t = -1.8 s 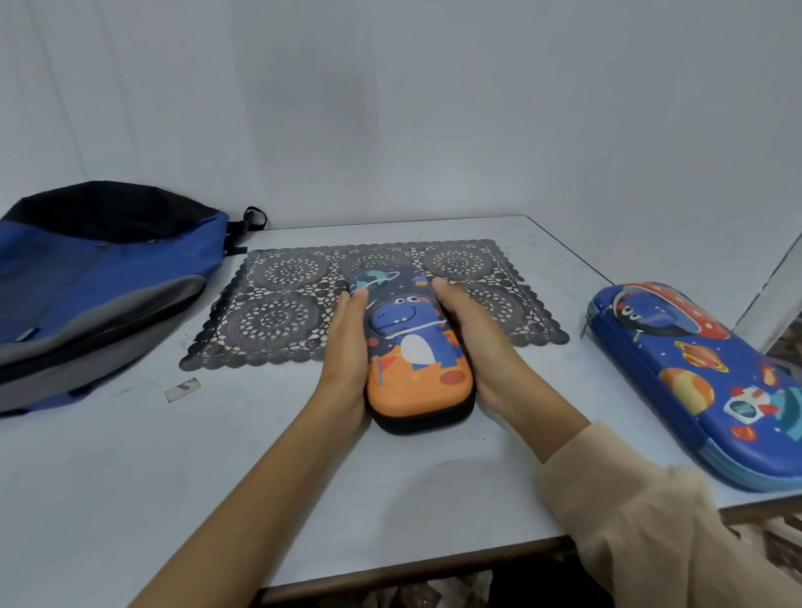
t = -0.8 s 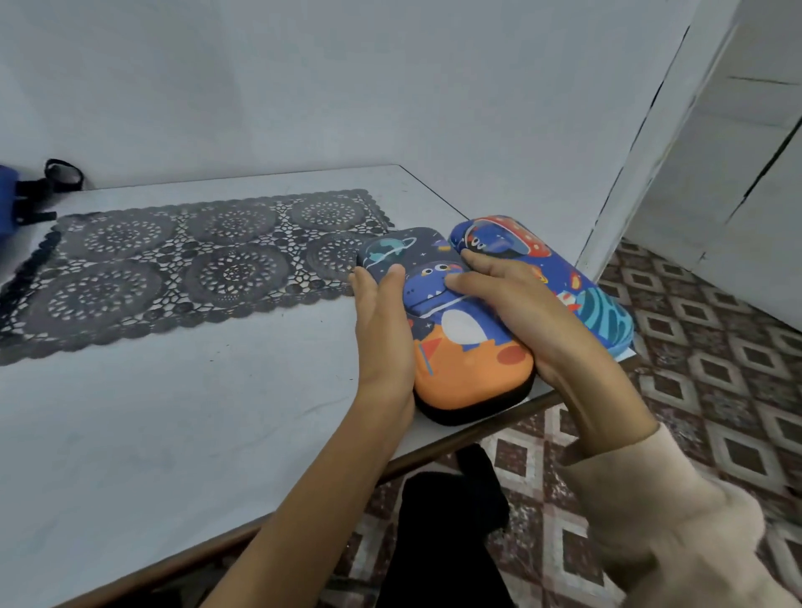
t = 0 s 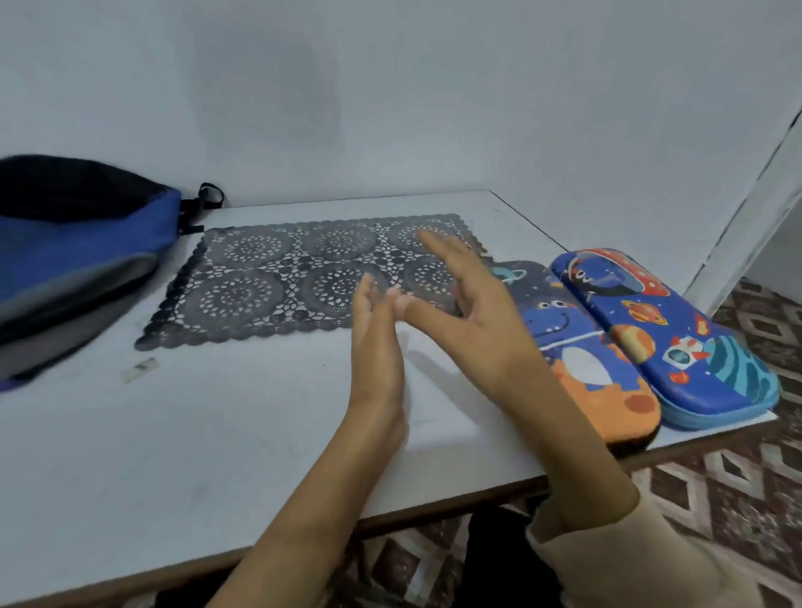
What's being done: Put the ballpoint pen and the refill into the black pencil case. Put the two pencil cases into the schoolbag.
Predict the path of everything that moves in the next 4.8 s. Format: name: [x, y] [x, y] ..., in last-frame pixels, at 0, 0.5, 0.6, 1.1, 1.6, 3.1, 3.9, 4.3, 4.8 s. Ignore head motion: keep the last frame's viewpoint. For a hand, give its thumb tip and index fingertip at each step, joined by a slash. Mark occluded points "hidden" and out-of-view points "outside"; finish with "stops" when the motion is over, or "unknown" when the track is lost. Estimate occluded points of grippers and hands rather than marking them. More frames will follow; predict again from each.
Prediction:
blue, black and grey backpack: [73, 251] [73, 251] [73, 251] [52, 271] [74, 271] [262, 267] [273, 279] [278, 279] [280, 276]
left hand: [390, 287]/[370, 263] outside outside outside outside [196, 325]/[213, 298] [271, 370]/[255, 365] [266, 375]/[252, 374] [268, 379]/[253, 378]
right hand: [391, 296]/[413, 224] [141, 249]/[178, 258] [124, 253]/[170, 265] [52, 246]/[123, 272] [139, 243]/[137, 247] [295, 330]/[310, 329] [332, 352]/[359, 355] [420, 269]/[419, 268] [438, 247]/[440, 236]

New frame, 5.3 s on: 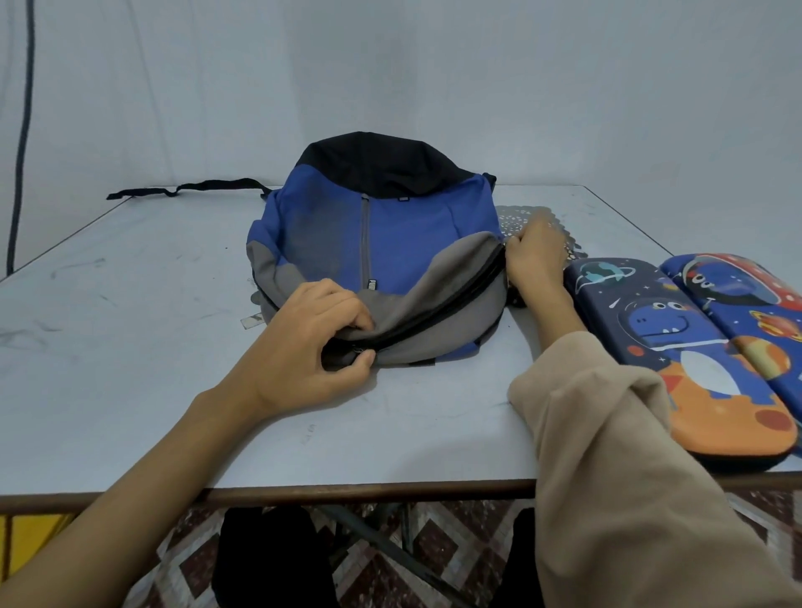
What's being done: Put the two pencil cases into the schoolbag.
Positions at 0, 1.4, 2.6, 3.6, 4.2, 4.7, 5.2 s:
blue, black and grey backpack: [378, 249] [381, 251] [380, 252] [365, 283] [363, 283] [368, 257] [370, 255]
left hand: [371, 349]/[362, 337] [276, 311]/[258, 317] [251, 273]/[273, 229] [250, 259]/[246, 226] [339, 222]/[331, 201] [338, 10]/outside [360, 28]/[332, 7]
right hand: [521, 239]/[516, 236] [382, 349]/[400, 348] [507, 253]/[476, 235] [468, 255]/[481, 233] [365, 304]/[361, 275] stops

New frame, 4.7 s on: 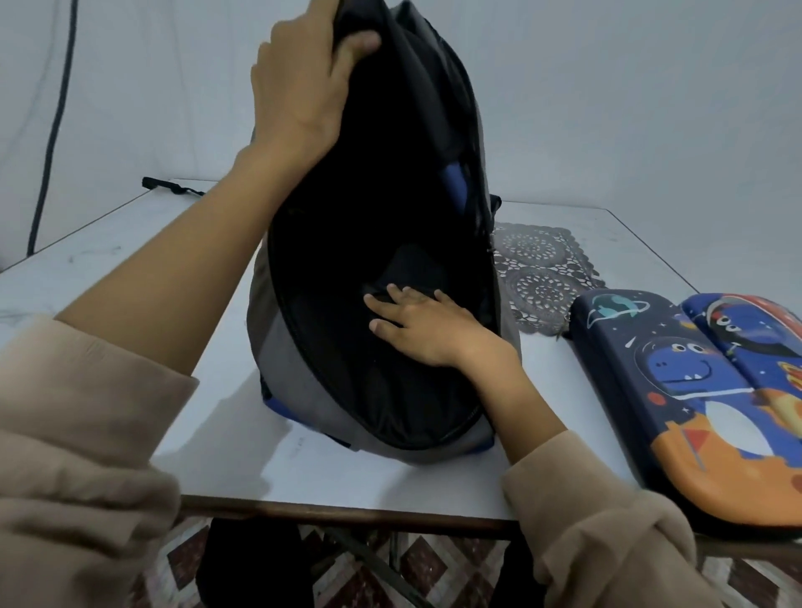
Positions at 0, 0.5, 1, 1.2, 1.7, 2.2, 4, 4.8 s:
blue space-themed pencil case: [764, 351] [764, 351] [764, 351] [764, 351] [764, 351] [764, 351] outside outside
blue, black and grey backpack: [376, 270] [377, 268] [375, 275] [373, 278] [375, 290] [372, 294] [359, 286] [359, 286]
left hand: [364, 20]/[339, 5] [386, 39]/[360, 17] [390, 83]/[367, 61] [383, 98]/[366, 73] [377, 169]/[365, 139] [383, 259]/[376, 222] outside outside/[786, 191]
right hand: [373, 320]/[368, 291] [374, 320]/[367, 291] [382, 281]/[385, 235] [431, 244]/[460, 176] [448, 254]/[472, 191] [454, 281]/[459, 241] outside outside/[763, 245]

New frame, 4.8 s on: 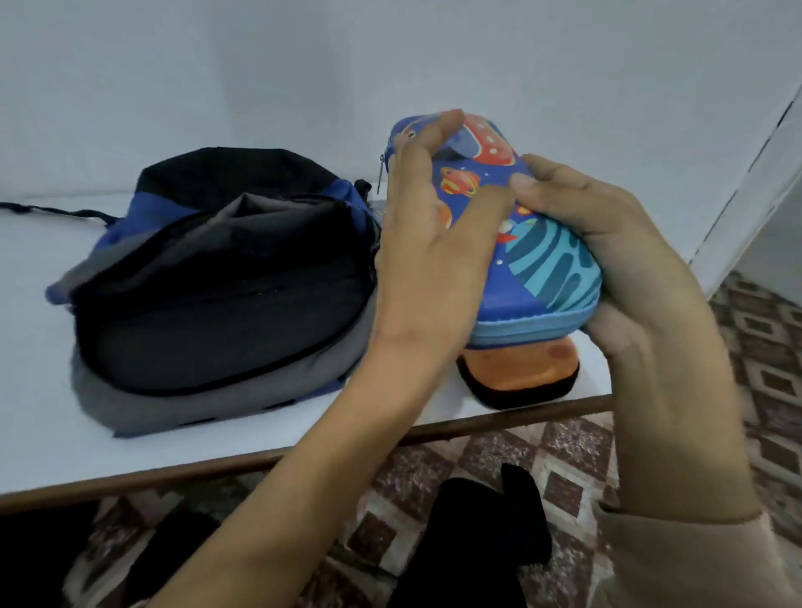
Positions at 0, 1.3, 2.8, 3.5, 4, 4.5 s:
blue space-themed pencil case: [489, 226] [246, 320] [252, 265] [267, 262] [269, 260] [268, 241]
blue, black and grey backpack: [226, 282] [248, 273] [253, 283] stops
left hand: [508, 189]/[467, 127] [245, 230]/[233, 195] [202, 188]/[195, 166] stops
right hand: [511, 188]/[482, 173] [295, 283]/[327, 252] [289, 329]/[284, 264] [287, 345]/[271, 344] [284, 340]/[269, 330] [255, 316]/[259, 281]

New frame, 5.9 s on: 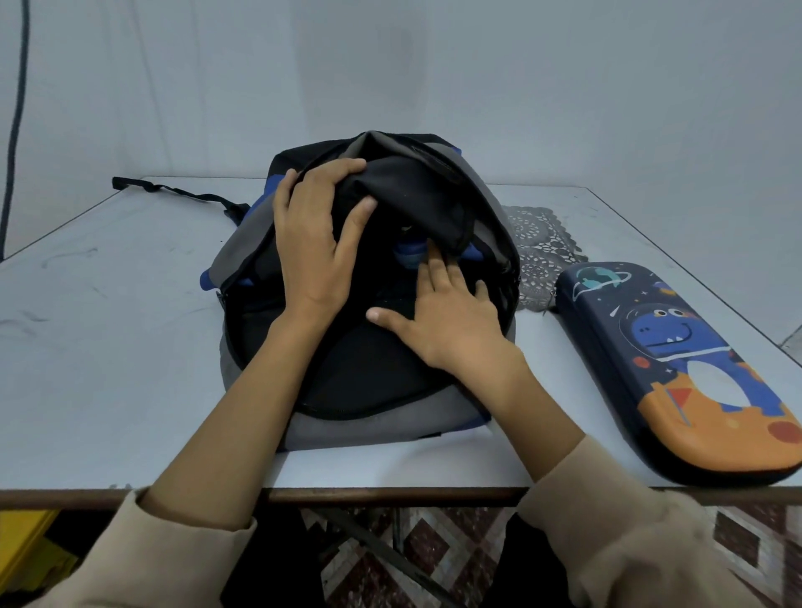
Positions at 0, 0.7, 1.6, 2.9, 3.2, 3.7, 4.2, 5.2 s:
black and orange dinosaur pencil case: [678, 357] [678, 357] [678, 357] [678, 357] [685, 364] [601, 302] [349, 367] [336, 372]
blue space-themed pencil case: [424, 247] [423, 236] [413, 222] hidden hidden hidden hidden hidden
blue, black and grey backpack: [366, 283] [364, 277] [364, 261] [372, 285] [372, 285] [372, 285] [372, 285] [375, 257]
left hand: [359, 191]/[353, 167] [352, 167]/[344, 151] [361, 94]/[353, 93] [621, 280]/[601, 229] [647, 303]/[569, 269] [537, 244]/[518, 211] [315, 300]/[327, 277] [301, 264]/[318, 253]
right hand: [370, 306]/[424, 253] [368, 297]/[412, 244] [362, 274]/[401, 235] [695, 281]/[662, 252] [703, 311]/[673, 290] [607, 267]/[615, 237] [351, 340]/[390, 292] [328, 392]/[358, 281]

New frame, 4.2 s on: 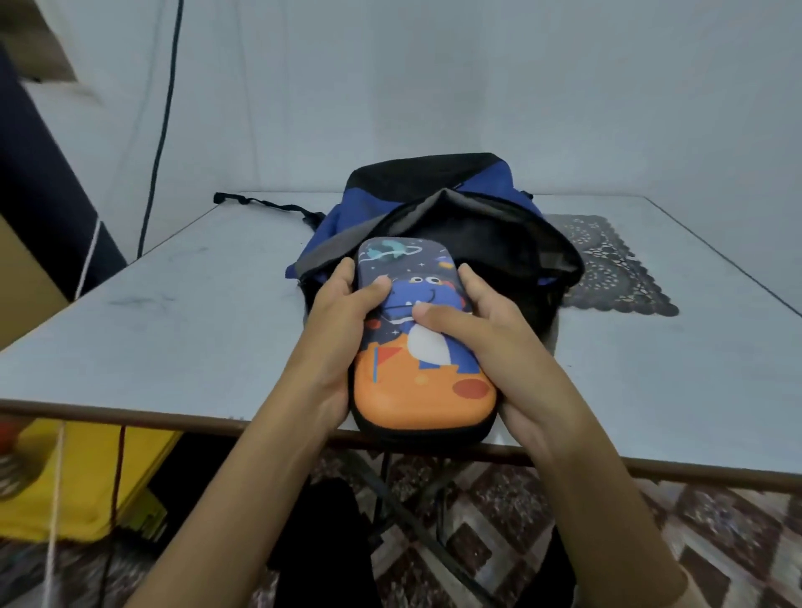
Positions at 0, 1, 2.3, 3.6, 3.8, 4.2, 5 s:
black and orange dinosaur pencil case: [416, 326] [405, 333] [390, 283] [385, 250] [386, 249] [387, 242] [389, 234]
left hand: [388, 280]/[397, 264] [371, 258]/[386, 250] [339, 188]/[353, 185] [338, 189]/[351, 182] [338, 190]/[352, 183] [339, 188]/[352, 182] [332, 168]/[346, 172]
right hand: [417, 310]/[450, 271] [398, 348]/[422, 267] [349, 363]/[352, 303] [360, 287]/[358, 240] [361, 279]/[360, 238] [358, 280]/[360, 234] [382, 267]/[361, 222]

